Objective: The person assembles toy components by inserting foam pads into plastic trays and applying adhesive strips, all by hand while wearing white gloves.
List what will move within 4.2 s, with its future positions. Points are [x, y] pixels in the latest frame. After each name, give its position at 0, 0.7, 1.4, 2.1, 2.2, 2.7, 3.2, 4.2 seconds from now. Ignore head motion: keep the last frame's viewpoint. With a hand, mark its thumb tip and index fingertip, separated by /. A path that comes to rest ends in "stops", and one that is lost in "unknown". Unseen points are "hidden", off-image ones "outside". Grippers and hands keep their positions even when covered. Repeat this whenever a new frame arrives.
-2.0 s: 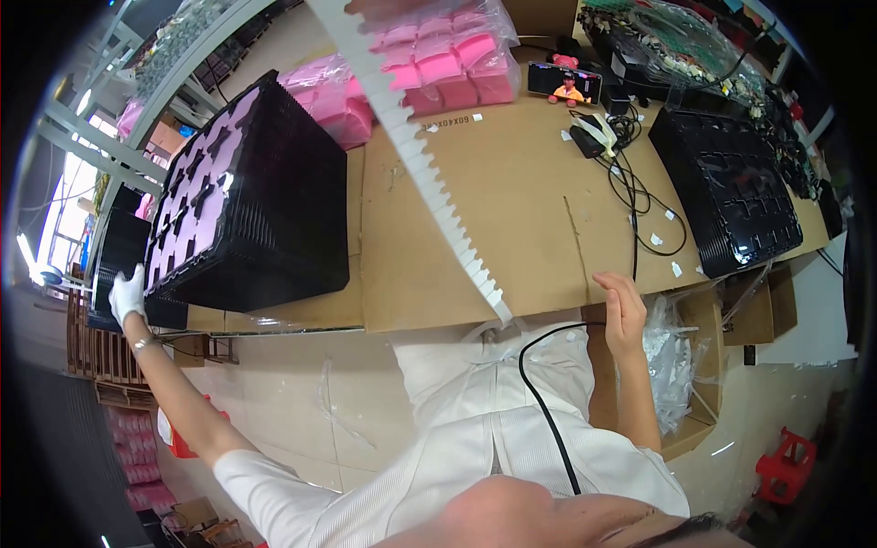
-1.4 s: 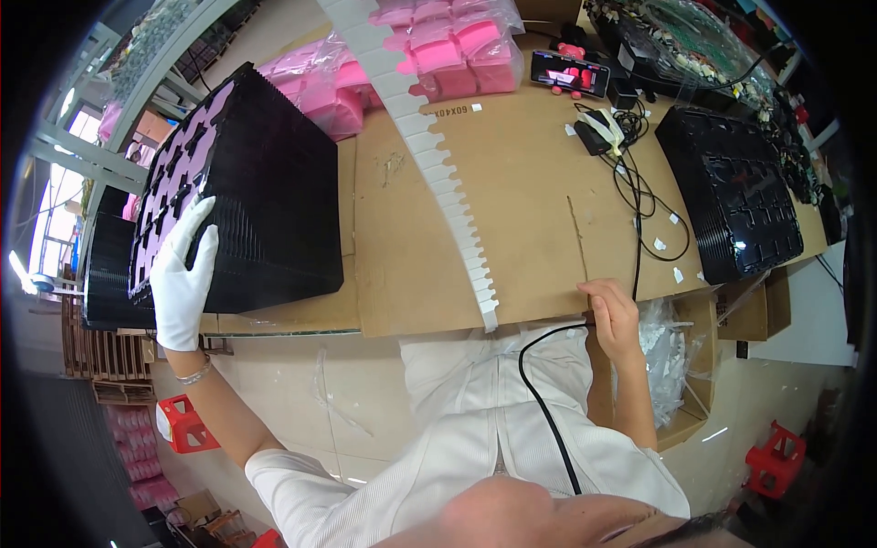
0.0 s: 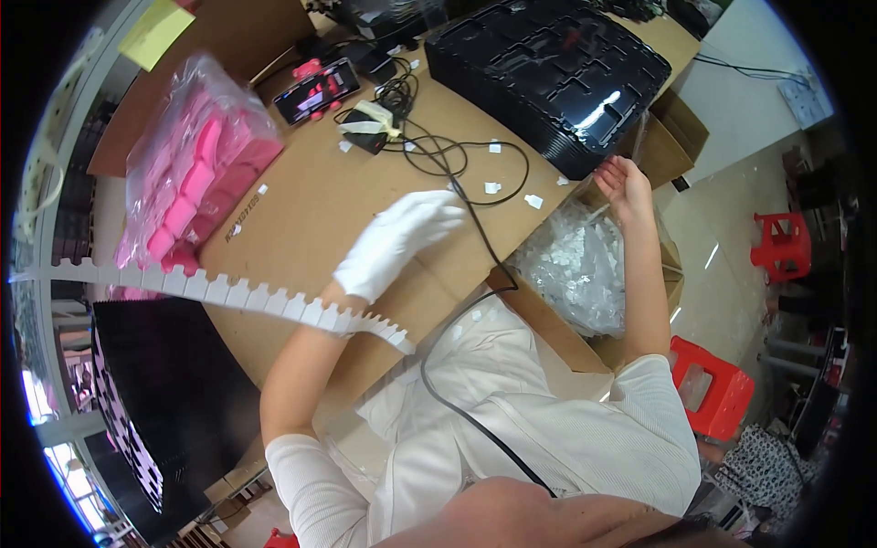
stack of empty black plastic trays: [555, 71] [559, 69] [555, 77] [549, 68] [573, 85] [576, 168] [329, 262] [303, 278]
left hand: [422, 200]/[440, 191] [527, 73]/[528, 111] [506, 107]/[523, 122] [569, 94]/[570, 101] [580, 123]/[581, 130] [472, 249]/[492, 255] [254, 404]/[258, 396] [241, 393]/[253, 376]
right hand: [619, 155]/[607, 155] [630, 138]/[608, 143] [626, 149]/[608, 156] [614, 140]/[592, 130] [639, 147]/[617, 130] unknown

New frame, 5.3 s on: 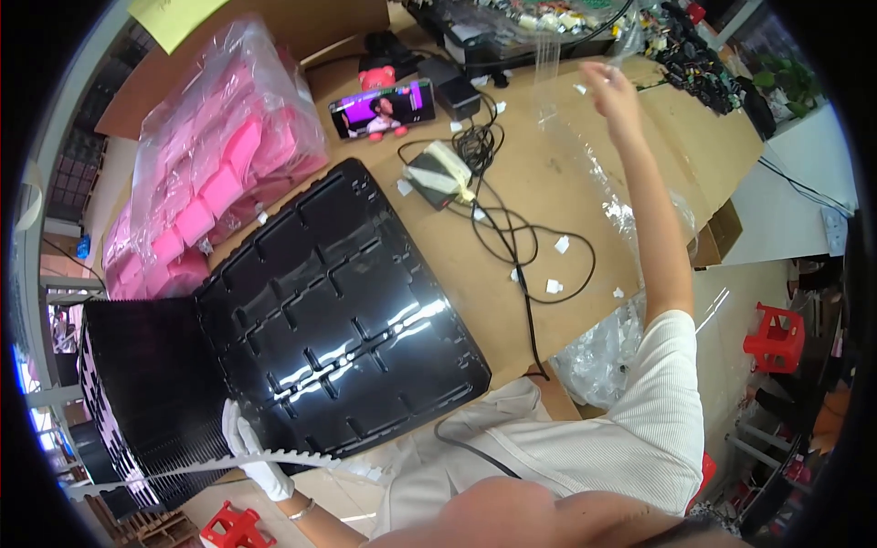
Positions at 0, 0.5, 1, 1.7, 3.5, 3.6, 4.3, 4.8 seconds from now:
long white strip of adhesive tabs: [233, 462] [239, 446] [221, 408] [214, 409] [169, 388] [168, 386] [204, 376] [202, 376]
clear plastic wrapping tape: [617, 158] [684, 154] [626, 352] hidden hidden hidden hidden hidden
small white adhesive tab: hidden hidden hidden hidden [226, 321] [229, 308] [243, 285] [238, 301]
left hand: [240, 420]/[234, 403] [253, 415]/[243, 400] [243, 403]/[236, 382] [316, 438]/[316, 426] [262, 417]/[264, 413] [266, 416]/[267, 411] [279, 416]/[278, 411] [275, 412]/[275, 408]
right hand: [583, 62]/[582, 61] [753, 190]/[726, 176] [616, 358]/[623, 343] [692, 304]/[697, 295] [233, 335]/[233, 329] [231, 316]/[230, 309] [237, 283]/[243, 268] [239, 299]/[240, 286]

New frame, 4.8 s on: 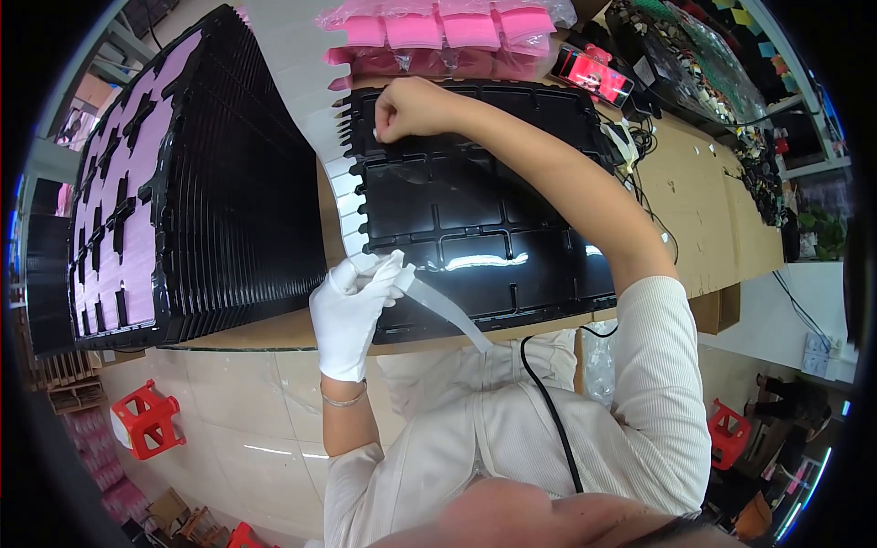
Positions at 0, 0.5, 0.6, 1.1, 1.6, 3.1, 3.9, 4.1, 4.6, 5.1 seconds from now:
long white strip of adhesive tabs: [337, 167] [349, 143] [389, 130] [325, 154] [332, 147] [245, 237] [302, 217] [293, 218] [314, 175] [378, 164]
small white adhesive tab: hidden hidden [439, 262] [559, 129] [550, 123] hidden hidden hidden hidden hidden
small white adhesive tab: hidden hidden hidden hidden hidden [407, 320] [398, 278] [395, 278] hidden hidden
left hand: [394, 258]/[388, 255] [416, 247]/[412, 240] [421, 246]/[420, 245] [429, 245]/[427, 248] [431, 248]/[429, 251] [368, 292]/[367, 281] [362, 293]/[352, 281] [359, 293]/[349, 282] [452, 290]/[446, 277] [499, 272]/[496, 266]
right hand: [383, 132]/[387, 122] [443, 266]/[440, 252] [454, 268]/[455, 255] [561, 130]/[560, 127] [553, 116]/[560, 115] [424, 323]/[424, 317] [402, 270]/[407, 261] [420, 299]/[420, 292] [471, 308]/[472, 295] [560, 319]/[565, 311]

